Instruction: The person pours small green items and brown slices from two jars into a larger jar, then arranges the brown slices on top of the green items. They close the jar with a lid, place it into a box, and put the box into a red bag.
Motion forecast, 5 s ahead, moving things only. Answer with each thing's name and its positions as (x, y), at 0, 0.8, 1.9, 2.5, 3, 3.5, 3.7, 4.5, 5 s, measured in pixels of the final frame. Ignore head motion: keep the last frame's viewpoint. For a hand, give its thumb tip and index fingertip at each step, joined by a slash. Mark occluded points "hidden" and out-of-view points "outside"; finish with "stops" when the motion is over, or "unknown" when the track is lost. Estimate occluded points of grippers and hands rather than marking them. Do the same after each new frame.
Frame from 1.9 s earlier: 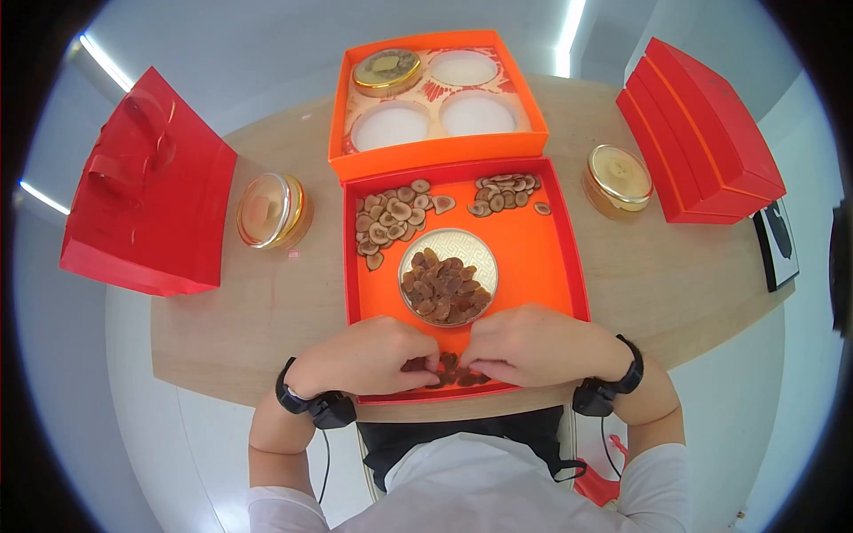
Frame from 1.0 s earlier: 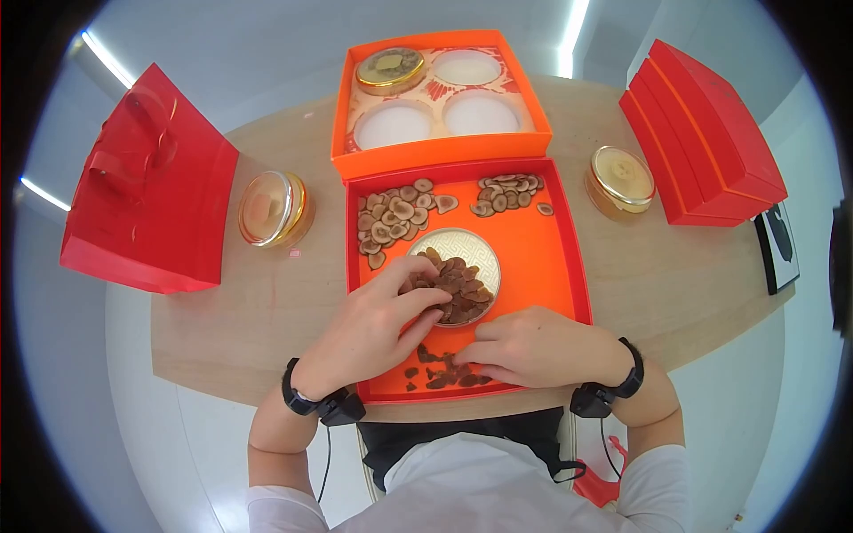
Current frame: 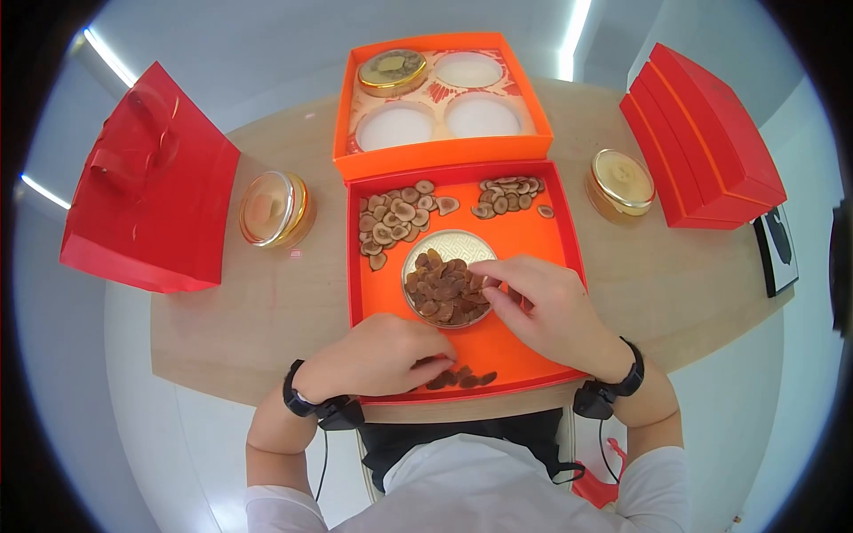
left hand: (444, 366)/(445, 360) (438, 353)/(443, 342) (448, 377)/(447, 373) (433, 310)/(433, 295) (438, 385)/(442, 378) (435, 382)/(434, 378) (439, 375)/(442, 372) (442, 324)/(444, 306) (426, 384)/(434, 380)
right hand: (491, 298)/(482, 284) (498, 377)/(483, 374) (489, 303)/(484, 291) (491, 386)/(475, 377) (494, 371)/(490, 364) (478, 363)/(477, 355) (485, 314)/(477, 303) (495, 383)/(478, 382) (478, 364)/(468, 357)

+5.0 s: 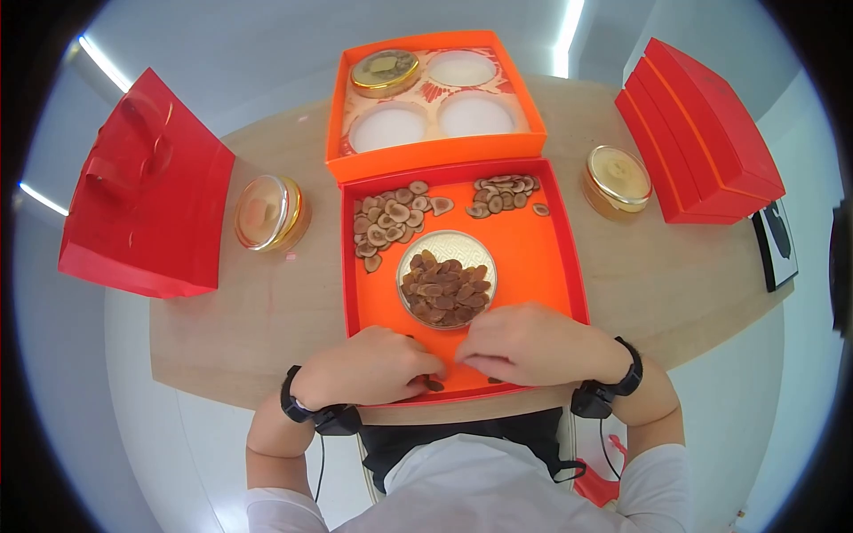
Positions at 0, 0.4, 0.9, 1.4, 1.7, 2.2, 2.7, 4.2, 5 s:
left hand: (423, 386)/(432, 381) (423, 385)/(425, 381) (424, 307)/(424, 295) (411, 362)/(418, 353) (410, 365)/(411, 359) (422, 302)/(416, 294) (407, 361)/(412, 349) (398, 350)/(399, 336) (397, 359)/(400, 346)
right hand: (475, 365)/(464, 359) (483, 302)/(473, 288) (479, 350)/(468, 344) (503, 380)/(494, 373) (484, 371)/(482, 364) (485, 315)/(481, 306) (480, 372)/(467, 362) (485, 312)/(472, 301) (480, 324)/(471, 316)

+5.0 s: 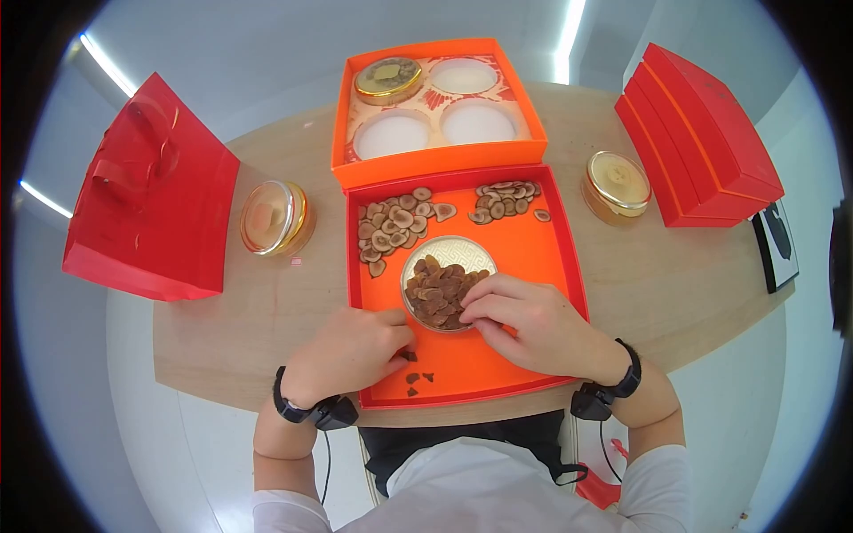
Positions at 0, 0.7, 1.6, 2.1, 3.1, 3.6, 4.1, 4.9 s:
left hand: (400, 361)/(404, 349) (438, 338)/(443, 324) (414, 343)/(418, 332) (421, 352)/(419, 343) (411, 381)/(415, 366) (412, 382)/(408, 376) (425, 306)/(424, 297) (418, 382)/(418, 378)
right hand: (483, 326)/(473, 318) (477, 349)/(461, 341) (485, 322)/(473, 315) (494, 295)/(492, 256) (476, 335)/(488, 285) (475, 342)/(487, 255) stops

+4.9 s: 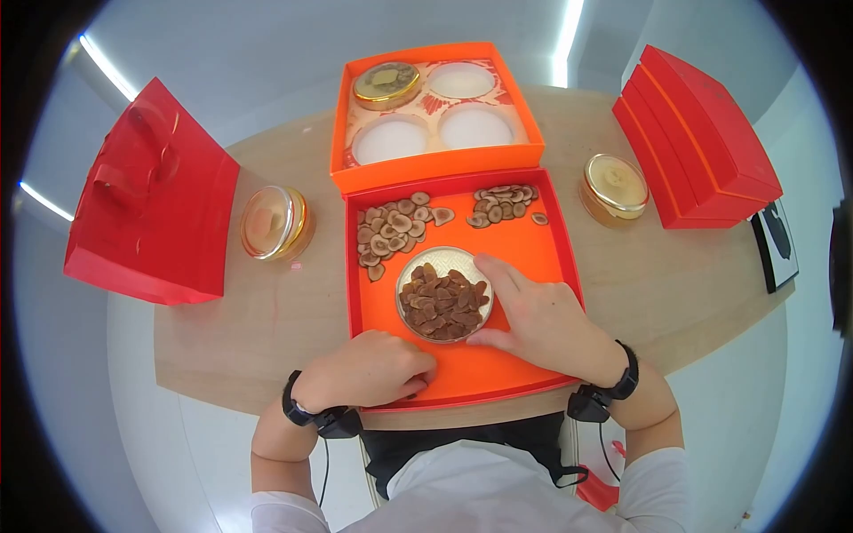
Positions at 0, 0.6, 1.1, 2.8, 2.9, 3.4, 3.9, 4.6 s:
round clear jar of dark brown slices: (444, 294) (444, 296) (441, 303) hidden (438, 312) stops
left hand: (417, 385)/(417, 381) (432, 328)/(431, 319) (403, 391)/(408, 384) (424, 313)/(429, 301) (421, 315)/(427, 302) (420, 305)/(423, 293) (408, 293)/(409, 277) (400, 274)/(400, 260)

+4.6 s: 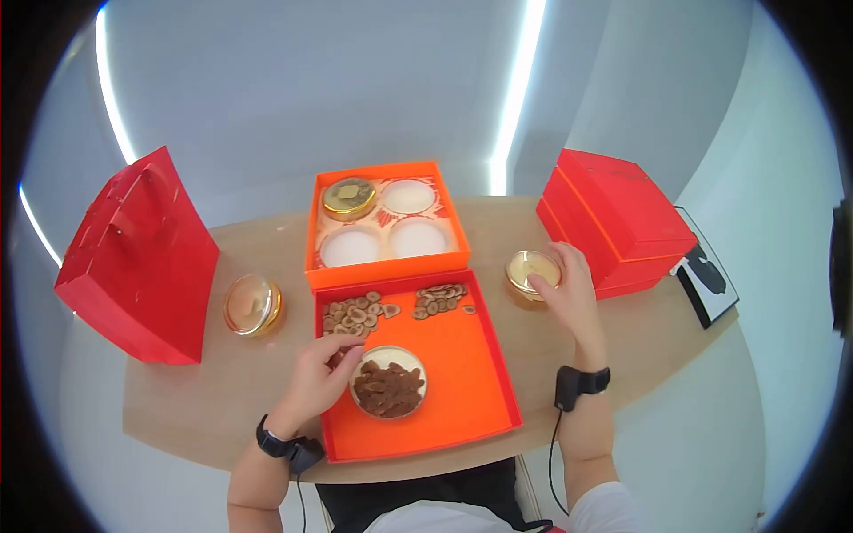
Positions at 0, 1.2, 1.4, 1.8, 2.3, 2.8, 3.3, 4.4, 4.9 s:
round clear jar of dark brown slices: (388, 382) (388, 382) (388, 382) (388, 382) (388, 382) (388, 382) (388, 382) (391, 389) (406, 193)
clear lid with silver rim: (249, 302) (249, 302) (249, 302) (249, 302) (252, 298) (332, 335) (397, 383) (389, 377) (410, 186)
left hand: (359, 351)/(359, 341) (359, 355)/(357, 343) (362, 357)/(360, 347) (354, 350)/(351, 338) (274, 312)/(242, 283) (351, 385)/(329, 305) (403, 431)/(406, 359) (348, 330)/(366, 326) (358, 338)/(368, 335)
right hand: (527, 281)/(549, 242) (519, 293)/(541, 257) (520, 291)/(542, 256) (519, 295)/(542, 256) (522, 287)/(547, 251) (515, 284)/(530, 251) (439, 402)/(422, 362) (418, 416)/(369, 369) (405, 211)/(422, 172)

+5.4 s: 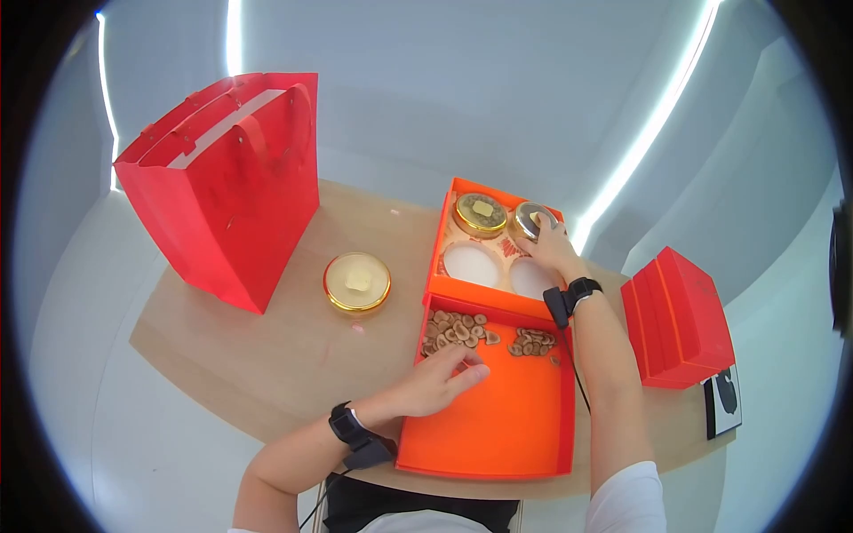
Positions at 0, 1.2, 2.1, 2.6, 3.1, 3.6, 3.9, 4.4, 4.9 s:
clear lid with gold rim: (357, 281) (357, 281) (338, 271) (347, 284) (345, 293) (343, 303) (341, 310) stops
round clear jar with gold liner: (359, 288) (359, 288) (359, 288) (359, 288) (359, 288) (359, 288) (371, 289) (373, 273) (427, 302)
left hand: (484, 372)/(475, 362) (397, 301)/(387, 257) (350, 287)/(326, 257) (373, 318)/(351, 255) (378, 318)/(356, 262) (383, 324)/(358, 259) (381, 322)/(369, 265) (391, 302)/(368, 253) (439, 352)/(428, 272)
right hand: (517, 245)/(540, 214) (535, 394)/(531, 373) (538, 392)/(535, 379) stops

